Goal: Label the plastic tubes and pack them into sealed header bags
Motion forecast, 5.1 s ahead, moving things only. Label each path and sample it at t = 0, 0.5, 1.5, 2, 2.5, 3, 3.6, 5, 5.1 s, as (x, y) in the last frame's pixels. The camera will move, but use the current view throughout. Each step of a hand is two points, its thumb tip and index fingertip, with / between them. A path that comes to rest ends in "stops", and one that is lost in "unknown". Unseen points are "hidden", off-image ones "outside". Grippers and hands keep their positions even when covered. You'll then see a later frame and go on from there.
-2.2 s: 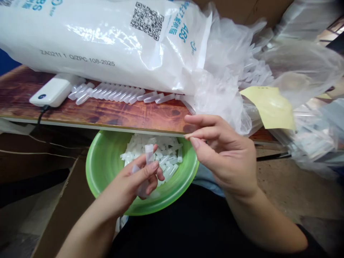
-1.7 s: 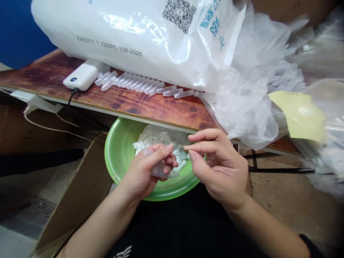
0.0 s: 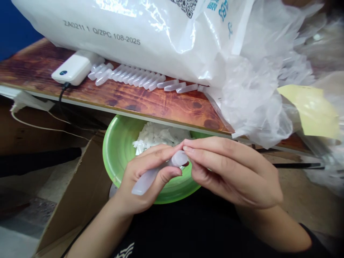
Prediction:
yellow sticker sheet: (312, 110) (312, 110) (312, 110) (312, 110) (312, 110) (312, 110) outside (172, 155) (170, 155)
pair of translucent plastic tubes: (160, 171) (155, 171) (153, 167) (165, 167) (170, 160) (196, 145) (172, 146) (133, 149) (132, 150)
left hand: (178, 167)/(184, 147) (173, 168)/(181, 147) (168, 165)/(179, 147) (167, 157)/(175, 139) (150, 137)/(171, 125) (208, 155)/(201, 151) (192, 136)/(197, 137) (162, 138)/(167, 132) (161, 139)/(165, 133)
right hand: (192, 172)/(183, 154) (190, 175)/(174, 163) (179, 166)/(173, 154) (196, 167)/(228, 158) (175, 173)/(173, 154) (263, 162)/(285, 123) outside (182, 136)/(169, 131) (182, 136)/(168, 132)

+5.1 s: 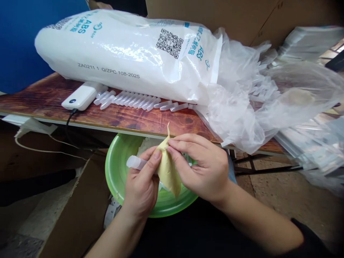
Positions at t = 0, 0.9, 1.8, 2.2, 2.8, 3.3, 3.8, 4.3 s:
yellow sticker sheet: (168, 166) (181, 174) (181, 174) (184, 174) (183, 175) (183, 193) (179, 197) (182, 204)
pair of translucent plastic tubes: (137, 164) (147, 172) (148, 168) (151, 168) (148, 167) (161, 170) (159, 173) (159, 175)
left hand: (160, 153)/(163, 148) (168, 159)/(170, 150) (168, 156)/(170, 151) (171, 156)/(173, 152) (170, 156)/(174, 151) (170, 167)/(174, 169) (168, 172)/(173, 162) (169, 173)/(175, 164)
right hand: (176, 149)/(166, 147) (185, 150)/(178, 154) (181, 153)/(177, 160) (185, 152)/(180, 160) (184, 150)/(180, 150) (168, 176)/(160, 174) (167, 185)/(154, 179) (168, 189)/(158, 183)

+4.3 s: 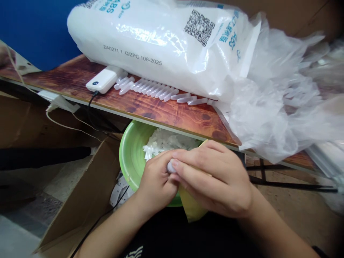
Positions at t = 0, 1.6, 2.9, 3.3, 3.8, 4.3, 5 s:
yellow sticker sheet: (193, 201) (343, 173) outside outside outside outside (201, 130)
left hand: (183, 166)/(190, 159) (182, 167)/(174, 155) unknown
right hand: (183, 182)/(174, 175) outside outside outside outside outside (212, 121)/(218, 101)

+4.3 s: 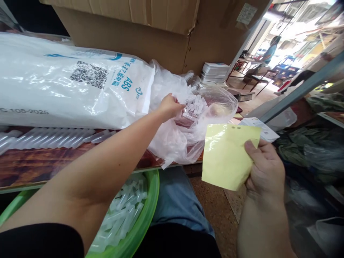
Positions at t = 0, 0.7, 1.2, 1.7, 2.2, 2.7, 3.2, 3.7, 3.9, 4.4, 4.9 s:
yellow sticker sheet: (229, 156) (123, 168) (89, 169) (112, 179) (110, 214) (102, 211) (63, 224) (71, 236) (73, 241) (86, 219) (83, 202)
pair of translucent plastic tubes: hidden (11, 217) (50, 222) (19, 214) (50, 218) (33, 230) (16, 257) outside outside (43, 252) (44, 256)
left hand: (185, 108)/(179, 103) (18, 203)/(5, 205) (79, 220)/(63, 218) (66, 190)/(53, 215) (78, 210)/(95, 202) (79, 209)/(87, 205) (79, 221)/(70, 218) (84, 226)/(77, 220) (86, 226)/(80, 221) (92, 238)/(81, 228) (87, 253)/(73, 242)
right hand: (247, 141)/(249, 137) (132, 155)/(132, 134) (61, 214)/(65, 208) (130, 191)/(110, 184) (144, 227)/(125, 240) (146, 203)/(124, 201) (88, 225)/(64, 218) (90, 220)/(81, 227) (91, 213)/(80, 221) (58, 256)/(39, 255) outside

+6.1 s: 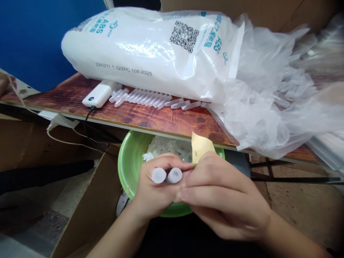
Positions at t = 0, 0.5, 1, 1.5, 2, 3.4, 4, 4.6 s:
yellow sticker sheet: (202, 148) (194, 166) (194, 177) (194, 177) (197, 181) (200, 177) (200, 148) (201, 149)
pair of translucent plastic tubes: (166, 176) (160, 166) (164, 171) (164, 171) (163, 169) (166, 167) (173, 172) (170, 173)
left hand: (196, 182)/(194, 170) (187, 165)/(181, 167) (192, 167)/(188, 170) (189, 168)/(185, 171) (189, 168)/(184, 173) (190, 168)/(181, 175) (194, 177)/(194, 169) (189, 177)/(185, 177)
right hand: (194, 193)/(182, 192) (204, 164)/(197, 154) (208, 160)/(199, 159) (207, 164)/(203, 172) (205, 161)/(200, 163) (202, 155)/(200, 156) (186, 185)/(169, 174) (180, 194)/(167, 183)

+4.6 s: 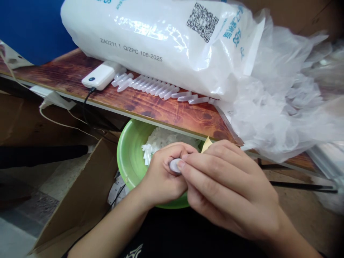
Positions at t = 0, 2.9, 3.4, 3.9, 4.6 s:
yellow sticker sheet: (207, 145) hidden outside outside hidden
clear plastic bag of tubes: (282, 97) (284, 95) (284, 87) (304, 98) (302, 99)
left hand: (195, 171)/(191, 171) (316, 110)/(312, 106) outside/(336, 53) (340, 133)/(320, 128) (217, 155)/(200, 155)
right hand: (188, 187)/(176, 175) outside outside unknown

